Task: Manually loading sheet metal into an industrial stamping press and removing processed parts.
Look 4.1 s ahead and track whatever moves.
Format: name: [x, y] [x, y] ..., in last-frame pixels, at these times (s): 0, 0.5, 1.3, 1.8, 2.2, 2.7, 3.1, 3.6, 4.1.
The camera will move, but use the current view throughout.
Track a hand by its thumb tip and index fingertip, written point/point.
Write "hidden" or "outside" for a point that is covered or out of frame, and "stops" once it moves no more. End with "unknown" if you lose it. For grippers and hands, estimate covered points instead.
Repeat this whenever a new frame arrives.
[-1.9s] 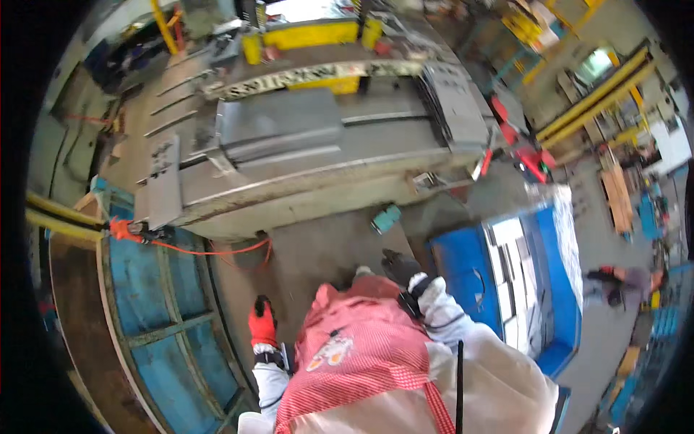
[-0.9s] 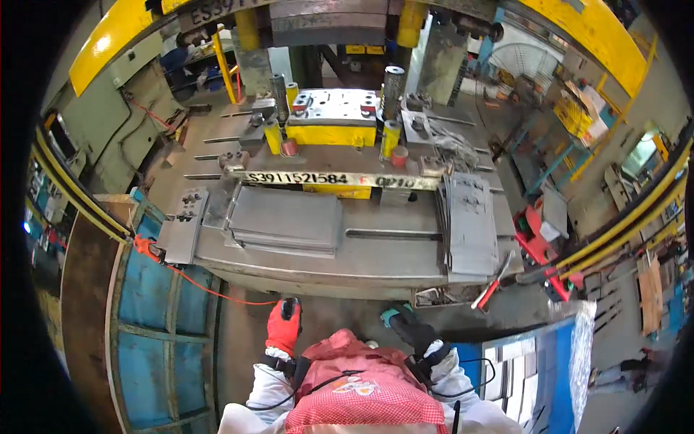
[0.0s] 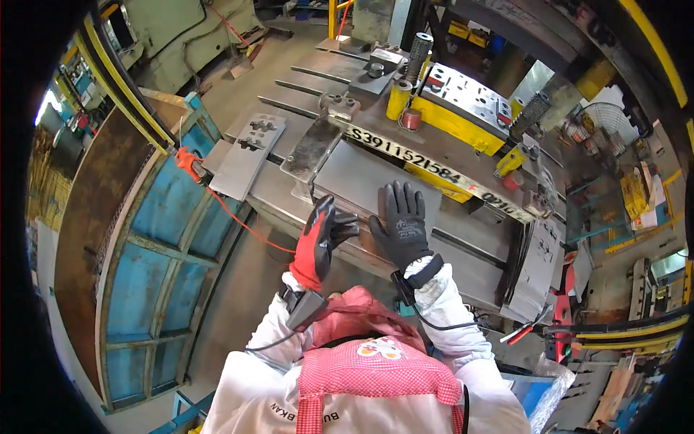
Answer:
rectangular metal sheet: [377, 187] [374, 197] [351, 241] [411, 242] [452, 175] [462, 121] stops
left hand: [323, 215]/[335, 199] [334, 223]/[357, 229] [324, 262]/[321, 239] [383, 219]/[390, 216] [419, 138]/[431, 139] [427, 145]/[445, 160] [437, 134]/[451, 141] [434, 134]/[447, 142] [435, 138]/[450, 152]
right hand: [375, 219]/[390, 188] [370, 243]/[376, 209] [430, 287]/[423, 272] [446, 308]/[435, 300] [480, 238]/[467, 230] [474, 168]/[471, 164] [480, 169]/[488, 156] [475, 173]/[474, 161] [476, 172]/[475, 160]

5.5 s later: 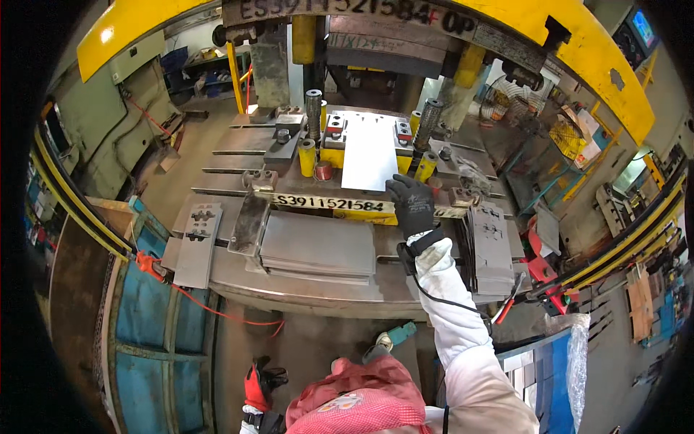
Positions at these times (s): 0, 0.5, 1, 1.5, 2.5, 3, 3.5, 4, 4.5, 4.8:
left hand: [253, 362]/[270, 360] [257, 364]/[271, 360] [257, 363]/[271, 361] [258, 362]/[273, 360] [273, 352]/[283, 350] [268, 355]/[281, 352] stops
right hand: [398, 196]/[391, 183] [394, 193]/[393, 184] [394, 195]/[393, 187] [398, 194]/[394, 185] [391, 192]/[397, 201] [390, 193]/[396, 201] [390, 191]/[395, 201] [389, 190]/[395, 200] [389, 192]/[394, 195] [388, 192]/[390, 190]

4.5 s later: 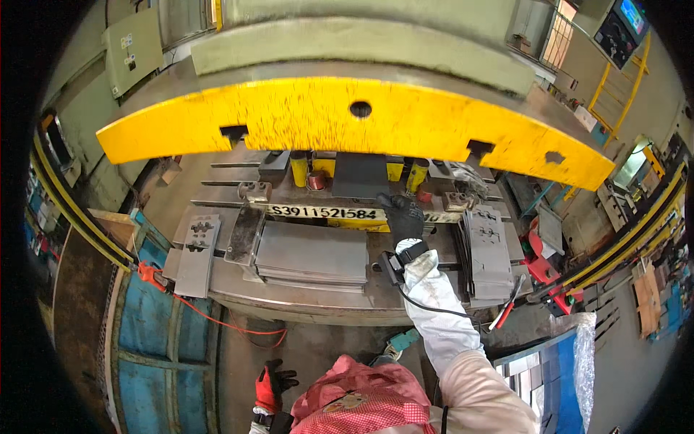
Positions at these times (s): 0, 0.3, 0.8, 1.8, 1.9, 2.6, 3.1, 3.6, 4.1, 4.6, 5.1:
rectangular metal sheet: [361, 168] [360, 162] [358, 166] [425, 242] [431, 248] [421, 265] [371, 277] [372, 255] [373, 179] [353, 150] [369, 148]
small stamped metal part: hidden hidden hidden hidden hidden [425, 274] [409, 290] stops
left hand: [266, 364]/[279, 362] [268, 366]/[278, 363] [297, 334]/[303, 323] [381, 304]/[383, 275] [388, 306]/[395, 276] [376, 328]/[382, 299] [336, 330]/[338, 313] [335, 300]/[346, 286] [362, 245]/[367, 245] [350, 184]/[354, 187] [325, 187]/[344, 193]
right hand: [380, 199]/[386, 201] [380, 199]/[381, 197] [378, 194]/[369, 196] [434, 236]/[419, 225] [441, 238]/[424, 229] [425, 271]/[428, 259] [400, 300]/[425, 276] [411, 312]/[406, 300] [384, 237]/[380, 231] [381, 179]/[376, 185] [453, 265]/[462, 252]

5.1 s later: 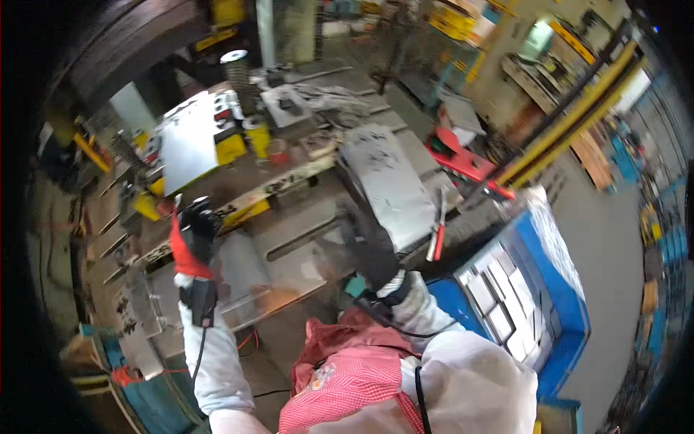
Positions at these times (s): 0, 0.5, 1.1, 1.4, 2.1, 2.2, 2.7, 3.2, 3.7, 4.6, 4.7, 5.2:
red-handled pickup tool: [438, 226] [447, 228] [297, 211] [302, 233] [300, 225] [317, 233] [372, 258] stops
left hand: [175, 207]/[197, 200] [202, 234]/[221, 226] [190, 169]/[210, 166] [192, 159]/[213, 153] [186, 222]/[190, 207] [193, 282]/[179, 263] [228, 353]/[206, 346] [222, 348]/[194, 339] [216, 349]/[193, 335] stops
right hand: [345, 227]/[352, 205] [431, 238]/[427, 236] [319, 259]/[313, 254] [315, 271]/[311, 271] [316, 262]/[312, 268] [327, 267]/[322, 271] [365, 290]/[364, 287] [374, 285]/[367, 290] stops

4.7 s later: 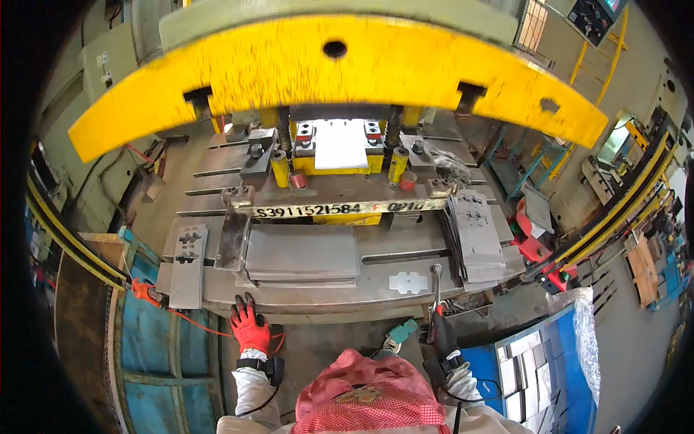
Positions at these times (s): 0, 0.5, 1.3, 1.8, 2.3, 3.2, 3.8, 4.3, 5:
rectangular metal sheet: [342, 142] [342, 142] [342, 142] [342, 142] [344, 143] [327, 238] [348, 253] [343, 207] [347, 152]
red-handled pickup tool: [438, 301] [437, 299] [392, 191] [395, 153] [439, 307] [458, 263] [410, 281] [386, 209] [379, 168]
small stamped metal part: hidden [336, 132] [336, 132] [344, 110] [407, 278] stops
left hand: [262, 319]/[249, 300] [260, 319]/[248, 300] [261, 321]/[249, 303] [305, 256]/[289, 236] [325, 161]/[335, 158] [271, 205]/[275, 186] [347, 199]/[352, 190] [320, 136]/[323, 125] [322, 187]/[341, 189]
right hand: [438, 312]/[427, 321] [434, 312]/[426, 319] [406, 211]/[395, 208] [411, 176]/[397, 175] [452, 328]/[444, 324] [461, 296]/[457, 277] [429, 309]/[425, 279] [407, 238]/[398, 234] [385, 179]/[376, 180]

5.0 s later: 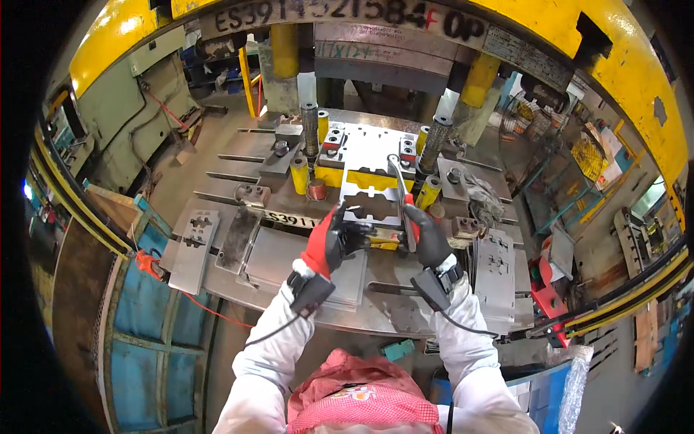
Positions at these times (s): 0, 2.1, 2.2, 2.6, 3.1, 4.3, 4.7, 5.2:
rectangular metal sheet: [372, 174] [364, 174] [365, 173] [366, 173] [364, 174] [364, 190] [369, 172] [360, 175]
red-handled pickup tool: [404, 197] [426, 349] [426, 350] [433, 358] [431, 356] [432, 358] [429, 357] [397, 168]
right hand: [408, 211]/[399, 209] [421, 374]/[412, 374] [422, 374]/[412, 375] [428, 382]/[418, 381] [426, 381]/[418, 377] [428, 383]/[424, 374] [425, 383]/[420, 373] [413, 185]/[408, 193]

